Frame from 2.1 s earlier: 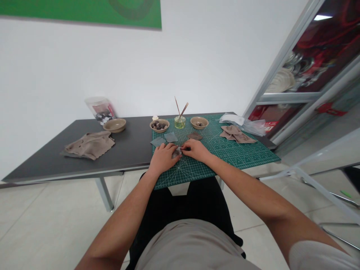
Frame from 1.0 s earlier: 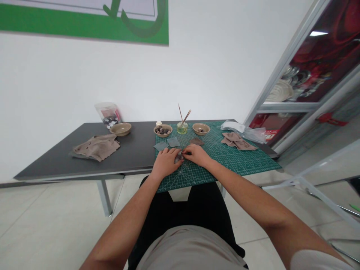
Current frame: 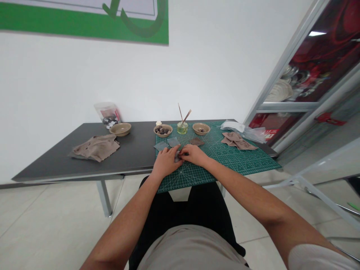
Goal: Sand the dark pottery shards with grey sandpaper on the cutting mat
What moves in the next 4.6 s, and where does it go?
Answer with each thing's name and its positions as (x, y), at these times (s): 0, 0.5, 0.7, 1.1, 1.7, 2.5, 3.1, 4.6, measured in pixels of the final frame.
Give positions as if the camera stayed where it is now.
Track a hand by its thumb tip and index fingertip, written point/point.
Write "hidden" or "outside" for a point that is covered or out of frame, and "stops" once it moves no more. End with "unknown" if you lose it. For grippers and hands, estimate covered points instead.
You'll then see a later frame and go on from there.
grey sandpaper piece: (178, 156) (178, 156) (178, 157) (180, 153) (180, 156) (180, 156) (181, 154) (192, 141)
left hand: (182, 160)/(180, 146) (182, 161)/(180, 147) (183, 162)/(179, 151) (177, 159)/(180, 155) (174, 158)/(180, 158) (178, 157)/(180, 154) (177, 157)/(182, 151) (180, 153)/(180, 151)
right hand: (181, 157)/(179, 158) (181, 158)/(179, 159) (183, 157)/(181, 157) (184, 157)/(183, 156) (185, 151)/(185, 147) (181, 158)/(180, 158) (181, 157)/(178, 147) (188, 142)/(189, 142)

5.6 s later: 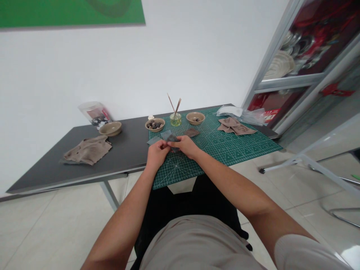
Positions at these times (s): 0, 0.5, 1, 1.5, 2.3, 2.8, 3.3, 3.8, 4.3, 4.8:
left hand: (169, 146)/(168, 150) (171, 146)/(169, 148) (169, 146)/(169, 149) (170, 147)/(170, 149) (171, 148)/(169, 150) (172, 146)/(170, 143) (171, 145)/(168, 143) (170, 145)/(170, 143) (168, 148)/(168, 149) (169, 147)/(170, 147)
right hand: (166, 144)/(169, 144) (168, 143)/(171, 141) (168, 145)/(173, 142) (169, 145)/(174, 142) (169, 144)/(177, 142) (171, 142)/(177, 140) (173, 141)/(176, 139) (171, 140)/(175, 140) (165, 144)/(171, 143) (167, 142)/(171, 146)

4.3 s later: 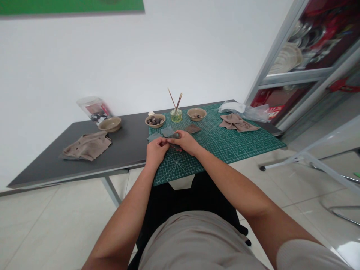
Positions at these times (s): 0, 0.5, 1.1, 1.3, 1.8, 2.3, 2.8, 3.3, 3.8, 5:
right hand: (165, 140)/(172, 139) (167, 139)/(172, 143) (171, 136)/(176, 137) (172, 137)/(176, 135) (167, 139)/(172, 140) (167, 142)/(172, 142) (167, 143)/(171, 142) (169, 140)/(170, 142) stops

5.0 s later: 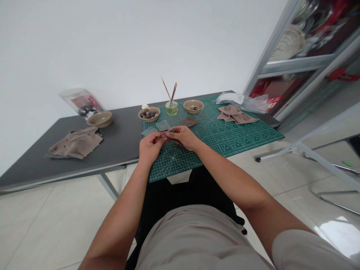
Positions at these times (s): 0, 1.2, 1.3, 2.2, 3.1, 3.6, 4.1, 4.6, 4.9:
left hand: (165, 138)/(166, 137) (163, 140)/(165, 141) (163, 141)/(166, 142) (162, 135)/(160, 134) (164, 139)/(164, 138) stops
right hand: (164, 135)/(166, 137) (163, 137)/(167, 135) (162, 138)/(168, 135) (166, 133)/(169, 130) (165, 134)/(167, 133) (165, 135)/(167, 134) stops

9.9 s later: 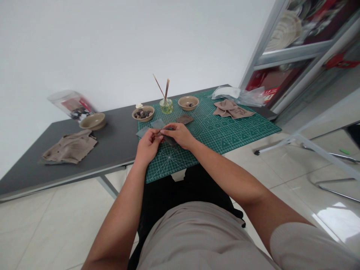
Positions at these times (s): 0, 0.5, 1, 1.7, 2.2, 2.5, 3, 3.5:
grey sandpaper piece: (169, 136) (168, 137) (167, 137) (167, 136) (168, 134) (168, 127) (164, 139) (161, 140)
small dark pottery shard: (159, 133) (159, 135) (159, 135) (158, 134) (156, 134) (147, 132) (151, 133) (157, 132)
left hand: (161, 136)/(161, 135) (159, 138)/(159, 138) (159, 138)/(157, 139) (158, 139)/(157, 140) (157, 136)/(154, 137) (149, 129)/(148, 129) (155, 135)/(148, 135) (157, 136)/(157, 130)
right hand: (160, 132)/(161, 132) (160, 133)/(161, 135) (160, 133)/(161, 135) (159, 131)/(160, 133) (162, 128)/(163, 129) (167, 126)/(164, 123) (161, 147)/(161, 141) (158, 137)/(159, 134)

